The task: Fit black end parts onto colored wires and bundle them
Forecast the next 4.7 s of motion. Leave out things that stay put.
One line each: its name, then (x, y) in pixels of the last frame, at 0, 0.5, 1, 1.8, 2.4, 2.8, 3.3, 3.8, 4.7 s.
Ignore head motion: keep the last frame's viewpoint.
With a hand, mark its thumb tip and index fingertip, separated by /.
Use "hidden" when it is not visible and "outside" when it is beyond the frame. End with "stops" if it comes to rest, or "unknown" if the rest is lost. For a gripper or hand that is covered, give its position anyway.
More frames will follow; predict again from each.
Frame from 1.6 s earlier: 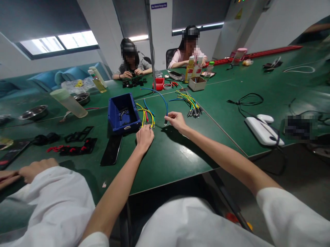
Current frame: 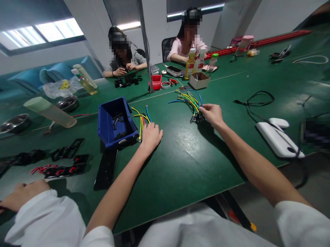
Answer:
yellow-green wire with ring terminal: hidden hidden hidden hidden (150, 117) (150, 117) (153, 118) (168, 111) (170, 115)
left hand: (163, 130)/(158, 129) (161, 135)/(154, 128) (158, 135)/(156, 129) (157, 139)/(154, 133) (151, 136)/(153, 133) (151, 137)/(153, 134) (156, 134)/(155, 131) (160, 125)/(161, 124) (147, 129)/(147, 129)
right hand: (200, 108)/(200, 107) (199, 111)/(200, 105) (200, 110)/(199, 106) (144, 124)/(150, 118) (149, 117)/(149, 113) (148, 115)/(152, 121) (151, 114)/(154, 121) (160, 116)/(163, 114) (160, 124)/(163, 125)

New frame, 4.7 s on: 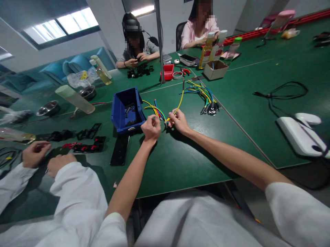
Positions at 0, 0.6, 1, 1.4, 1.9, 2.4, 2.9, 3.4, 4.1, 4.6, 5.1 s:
yellow-green wire with ring terminal: (180, 104) (192, 106) (189, 107) (186, 109) (186, 110) (185, 110) (185, 110) (186, 109) (187, 109) (186, 110) (185, 111)
small black end sleeve: hidden hidden hidden (132, 110) (130, 110) (129, 121) (133, 123) (138, 125) (156, 125) (159, 128) (161, 127)
left hand: (157, 117)/(156, 117) (136, 120)/(137, 118) (136, 116)/(137, 117) (136, 112)/(136, 111) (129, 109)/(129, 110) (130, 118)/(131, 118) (134, 120)/(134, 119) (140, 121)/(139, 119) (161, 126)/(160, 124) (166, 128)/(164, 126) (166, 127)/(165, 125)
right hand: (169, 113)/(172, 114) (179, 115)/(182, 117) (178, 115)/(181, 117) (177, 116)/(180, 118) (176, 117)/(179, 119) stops

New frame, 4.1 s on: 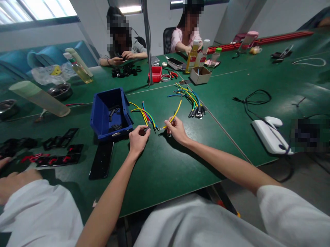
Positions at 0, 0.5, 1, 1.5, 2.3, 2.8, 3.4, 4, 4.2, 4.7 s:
small black end sleeve: (145, 130) (148, 133) (150, 132) stops
left hand: (150, 130)/(149, 128) (155, 132)/(153, 131) stops

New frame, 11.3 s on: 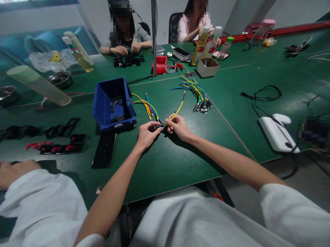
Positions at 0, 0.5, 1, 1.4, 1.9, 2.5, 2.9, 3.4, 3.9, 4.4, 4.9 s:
left hand: (163, 129)/(161, 126) (163, 129)/(161, 126) (163, 129)/(161, 126) (163, 128)/(161, 126) (163, 129)/(161, 126) (163, 129)/(161, 125) (163, 129)/(161, 126) (161, 129)/(163, 128) (165, 128)/(164, 127) (166, 128)/(165, 131) (165, 128)/(164, 132)

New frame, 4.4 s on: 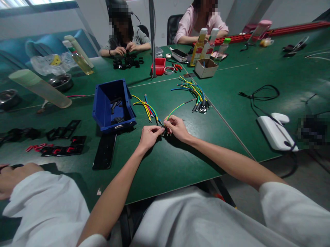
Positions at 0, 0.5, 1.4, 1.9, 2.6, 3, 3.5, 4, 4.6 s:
right hand: (164, 122)/(165, 123) (163, 122)/(164, 123) (163, 123)/(162, 122) (163, 123)/(161, 121) (162, 126)/(162, 119) (160, 129)/(161, 119) (162, 127)/(161, 119) (161, 130)/(160, 118) (164, 126)/(162, 116)

